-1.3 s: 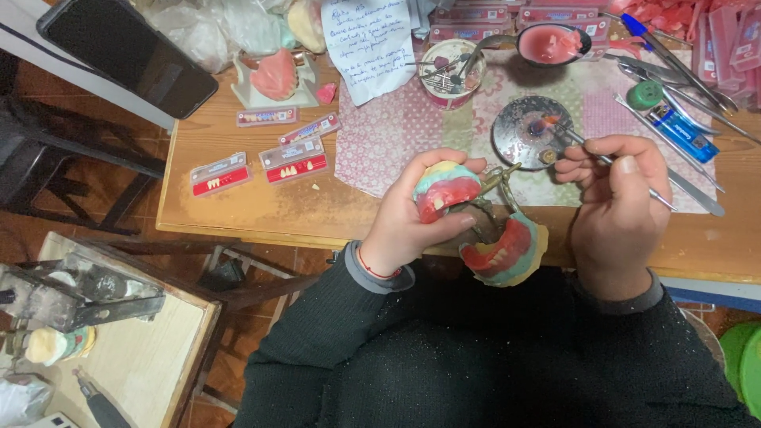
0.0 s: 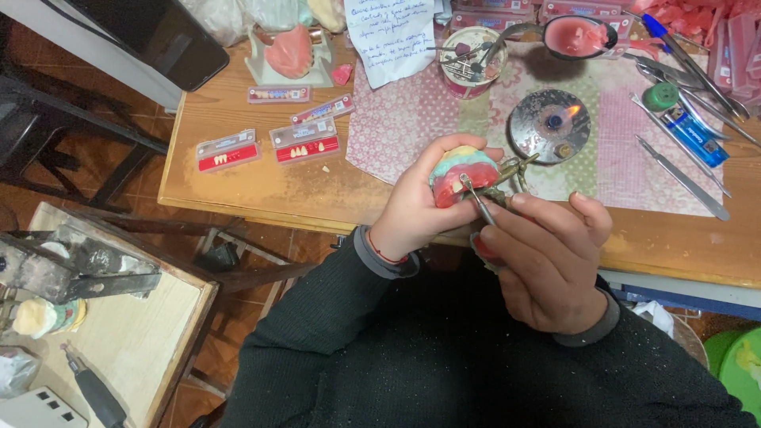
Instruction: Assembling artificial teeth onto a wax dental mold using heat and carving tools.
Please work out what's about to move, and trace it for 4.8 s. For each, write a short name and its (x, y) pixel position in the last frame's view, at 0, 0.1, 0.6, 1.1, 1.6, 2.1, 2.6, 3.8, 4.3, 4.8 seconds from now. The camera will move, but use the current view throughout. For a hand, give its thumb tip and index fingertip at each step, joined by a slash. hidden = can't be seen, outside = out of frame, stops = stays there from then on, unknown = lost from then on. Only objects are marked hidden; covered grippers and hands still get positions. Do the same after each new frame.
dental articulator with wax molds: (478, 196) (478, 196) (476, 198) (477, 197) (493, 202) (492, 172) (478, 181) (455, 195) stops
metal wax carving tool: (487, 216) (489, 216) (502, 213) (495, 212) (671, 153) (759, 86) (626, 167) (616, 181) stops
small artificial tooth: (326, 169) (326, 169) (326, 169) (326, 169) (326, 169) (326, 169) (326, 169) hidden (476, 240) (509, 194)
left hand: (480, 206)/(479, 142) (479, 206)/(480, 141) (481, 204)/(477, 140) (480, 203)/(479, 139) (478, 195)/(477, 138) (465, 166)/(490, 107) (463, 175)/(491, 118) (317, 180)/(310, 179) (471, 266)/(470, 259) (509, 233)/(514, 217)
right hand: (502, 260)/(489, 228) (502, 258)/(489, 229) (522, 256)/(506, 223) (526, 255)/(506, 219) (651, 172)/(632, 144) (699, 101)/(681, 73) (622, 174)/(626, 173) (650, 189)/(643, 194) (470, 272)/(492, 261) (513, 212)/(533, 211)

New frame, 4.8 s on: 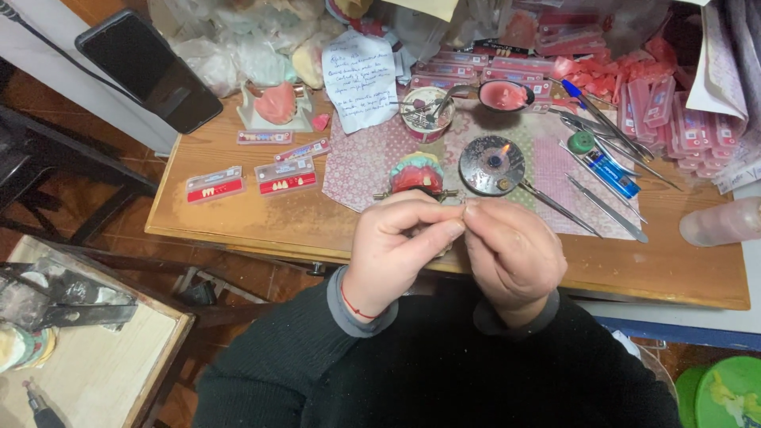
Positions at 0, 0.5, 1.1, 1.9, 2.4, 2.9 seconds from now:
dental articulator with wax molds: (417, 182) (417, 182) (415, 202) (423, 204) stops
small artificial tooth: (463, 209) (505, 203) (494, 207) (445, 225) stops
left hand: (458, 231)/(461, 218) (412, 215)/(416, 190) (431, 202)/(435, 149) (443, 214)/(442, 164) (446, 221)/(444, 167) (449, 222)/(449, 169)
right hand: (461, 215)/(472, 210) (502, 209)/(507, 204) (497, 204)/(503, 198) (434, 223)/(448, 224) (437, 228)/(449, 229) (434, 228)/(451, 230)

